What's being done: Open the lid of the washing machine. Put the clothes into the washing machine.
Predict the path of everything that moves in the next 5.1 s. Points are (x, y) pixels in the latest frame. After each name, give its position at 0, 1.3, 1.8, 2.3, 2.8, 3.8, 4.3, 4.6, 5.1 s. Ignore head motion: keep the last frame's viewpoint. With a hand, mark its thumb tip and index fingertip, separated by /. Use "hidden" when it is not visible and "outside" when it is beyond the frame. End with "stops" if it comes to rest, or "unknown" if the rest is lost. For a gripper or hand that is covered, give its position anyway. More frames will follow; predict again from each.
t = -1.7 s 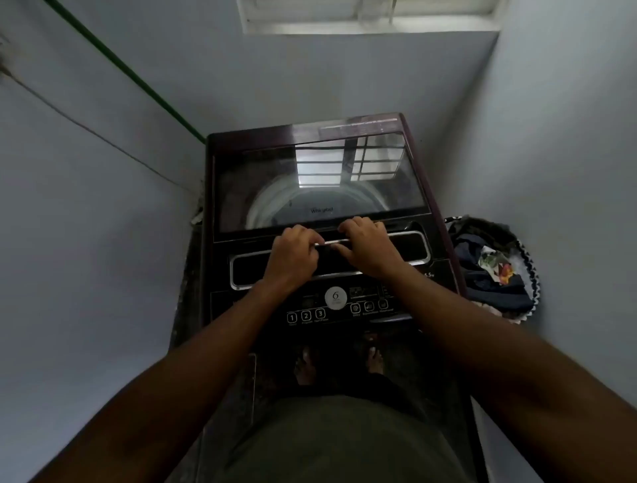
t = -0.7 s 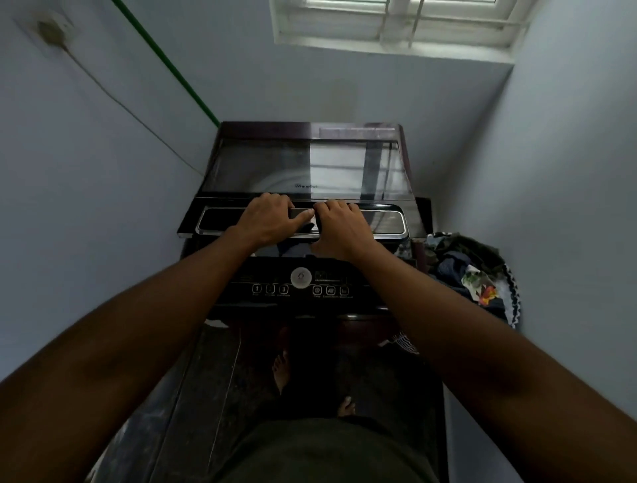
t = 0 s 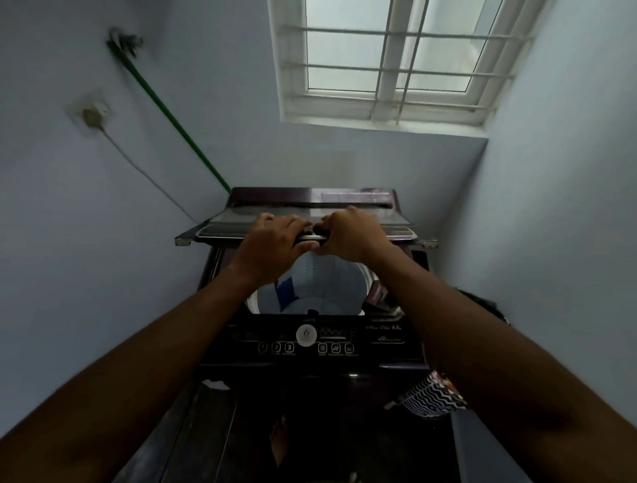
washing machine lid: (309, 221) (317, 167) (321, 165) (319, 166) (317, 167) (318, 155) stops
left hand: (314, 240)/(304, 223) (306, 120)/(308, 86) (313, 101)/(312, 66) (314, 101)/(313, 62) (314, 101)/(315, 67) (373, 133)/(379, 130) (419, 220)/(431, 221) (439, 260)/(450, 262) (460, 298)/(465, 301)
right hand: (314, 247)/(322, 232) (316, 114)/(322, 79) (324, 118)/(328, 64) (319, 118)/(330, 65) (326, 121)/(331, 68) (392, 148)/(394, 156) (452, 230)/(454, 224) (489, 281)/(483, 271) (495, 321)/(491, 318)

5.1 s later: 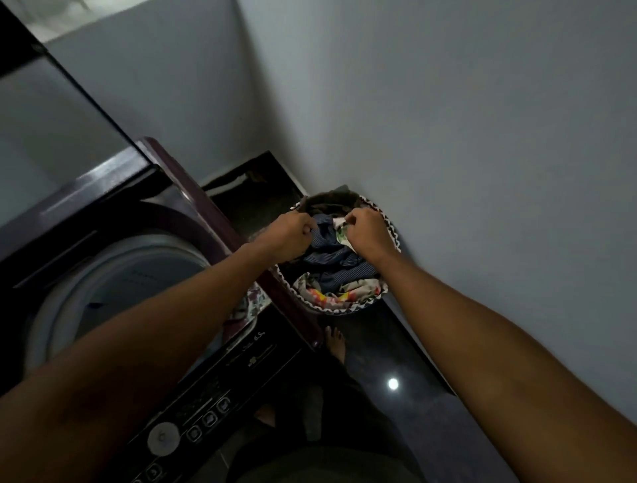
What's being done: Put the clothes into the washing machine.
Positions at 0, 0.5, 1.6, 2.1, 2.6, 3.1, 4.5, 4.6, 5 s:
dark blue striped garment: (333, 257) (330, 251) (339, 228) (323, 233) (332, 218) (284, 179) (194, 293) (194, 293) (251, 264)
left hand: (307, 233)/(314, 229) (323, 234)/(317, 222) (345, 230)/(331, 212) (327, 207)/(321, 199) (337, 258)/(318, 220) (260, 192)/(265, 205) (153, 279)/(156, 252) (190, 266)/(189, 239) (264, 272)/(243, 222)
right hand: (351, 227)/(347, 223) (330, 228)/(327, 218) (342, 200)/(351, 196) (340, 209)/(331, 217) (343, 184)/(320, 187) (290, 134)/(265, 144) (160, 258)/(158, 253) (192, 235)/(188, 227) (267, 244)/(255, 232)

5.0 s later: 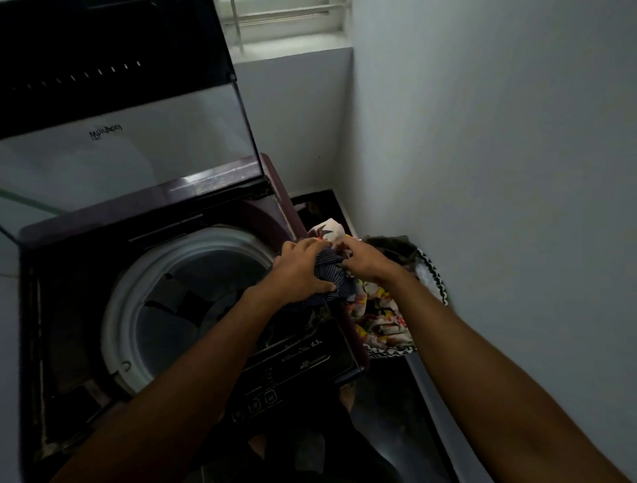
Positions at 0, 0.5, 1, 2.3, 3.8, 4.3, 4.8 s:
dark blue striped garment: (328, 277) (321, 300) (239, 273) (198, 348) hidden hidden hidden
large floral patterned cloth: (376, 311) (376, 311) (314, 305) (309, 278) (293, 288) (257, 275) (305, 271)
left hand: (335, 288)/(326, 240) (350, 292)/(332, 238) (244, 270)/(248, 221) (189, 279)/(207, 255) (264, 256)/(226, 200) (127, 292)/(100, 284) (190, 301)/(191, 281)
right hand: (341, 265)/(331, 252) (328, 252)/(336, 259) (245, 242)/(241, 239) (212, 319)/(215, 316) (235, 197)/(240, 208) (128, 277)/(124, 270) (219, 272)/(216, 257)

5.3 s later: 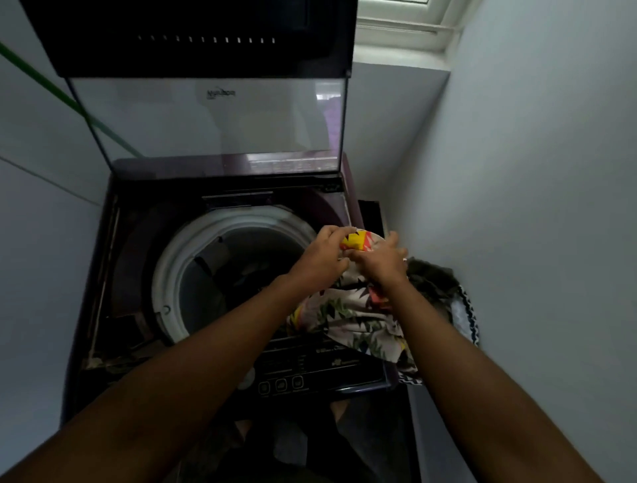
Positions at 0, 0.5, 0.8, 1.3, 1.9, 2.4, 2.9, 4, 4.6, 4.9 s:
large floral patterned cloth: (353, 304) (353, 306) (331, 309) (358, 286) (358, 286) (368, 308) (373, 308) (325, 270) (365, 270) (354, 266)
small floral patterned cloth: hidden (357, 230) (372, 231) (286, 214) (259, 262) (242, 294) (242, 294) hidden hidden hidden
left hand: (344, 261)/(354, 232) (353, 264)/(348, 218) (332, 230)/(318, 187) (218, 233)/(208, 224) (254, 272)/(258, 256) (376, 313)/(368, 238) (379, 321)/(384, 256) (228, 297)/(220, 256) (294, 270)/(300, 248) (354, 283)/(354, 250)
right hand: (343, 252)/(391, 233) (350, 243)/(362, 232) (313, 212)/(321, 201) (213, 235)/(214, 225) (255, 262)/(261, 252) (367, 246)/(388, 238) (375, 264)/(377, 280) (214, 266)/(215, 269) (308, 244)/(308, 240) (353, 241)/(394, 233)

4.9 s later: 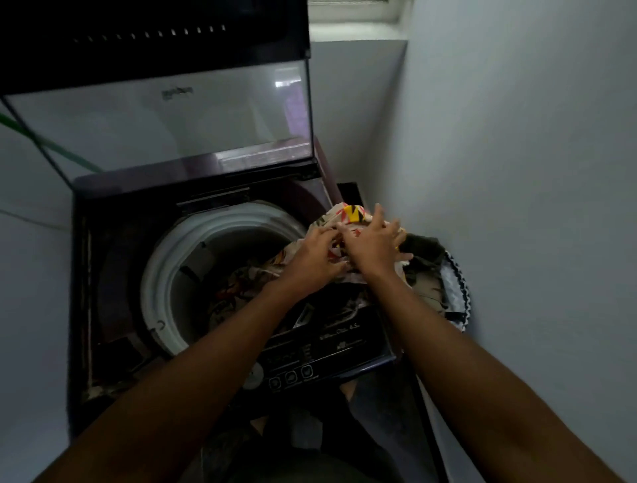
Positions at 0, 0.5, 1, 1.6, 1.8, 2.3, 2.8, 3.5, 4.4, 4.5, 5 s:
large floral patterned cloth: (343, 249) (346, 246) (345, 226) (236, 259) (247, 298) (245, 289) stops
olive green garment: (423, 252) (423, 252) (423, 252) (423, 252) (423, 252) (423, 252) (423, 252) (410, 252) (422, 247) (425, 247) (396, 242)
left hand: (346, 267)/(341, 234) (359, 275)/(345, 216) (334, 251)/(318, 214) (225, 272)/(214, 257) (230, 275)/(217, 254) (284, 242)/(284, 227) (385, 239)/(387, 227) (409, 251)/(408, 243) (417, 255)/(408, 213) (425, 258)/(415, 214) (389, 195)/(388, 212)
right hand: (339, 225)/(377, 211) (346, 226)/(353, 236) (329, 222)/(328, 221) (226, 255)/(222, 246) (237, 262)/(242, 252) (288, 226)/(288, 225) (387, 237)/(386, 234) (421, 245)/(426, 233) (441, 223)/(430, 224) (437, 215)/(428, 215) (397, 203)/(385, 196)

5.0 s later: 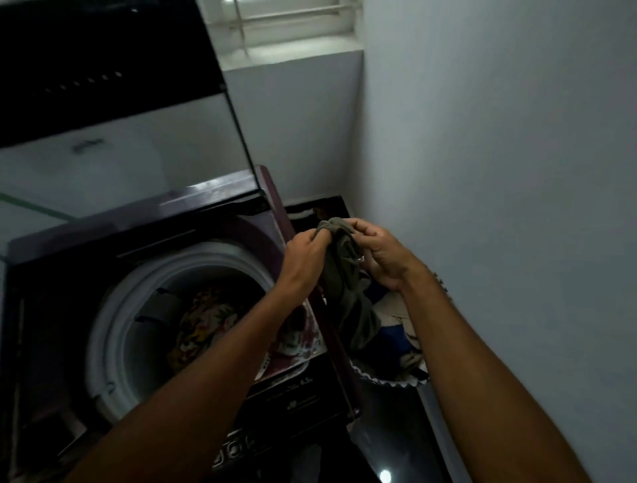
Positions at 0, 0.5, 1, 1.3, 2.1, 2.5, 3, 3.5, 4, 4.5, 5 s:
olive green garment: (346, 279) (224, 268) (279, 295) (296, 296) (313, 305) (308, 290) (220, 299) (187, 342) hidden hidden hidden
left hand: (329, 230)/(333, 248) (159, 225)/(188, 236) (172, 316)/(168, 316) (214, 303)/(214, 292) (310, 303)/(307, 257) (299, 300)/(298, 255) (207, 306)/(206, 269) (184, 337)/(190, 311) (222, 298)/(232, 281) (321, 278)/(333, 267) (393, 293)/(398, 286)
right hand: (343, 236)/(332, 227) (214, 274)/(205, 263) (198, 311)/(200, 299) (230, 292)/(231, 277) (295, 278)/(306, 285) (286, 274)/(304, 269) (188, 289)/(205, 279) (186, 306)/(188, 306) (237, 281)/(235, 279) (348, 276)/(342, 274) (414, 303)/(419, 305)

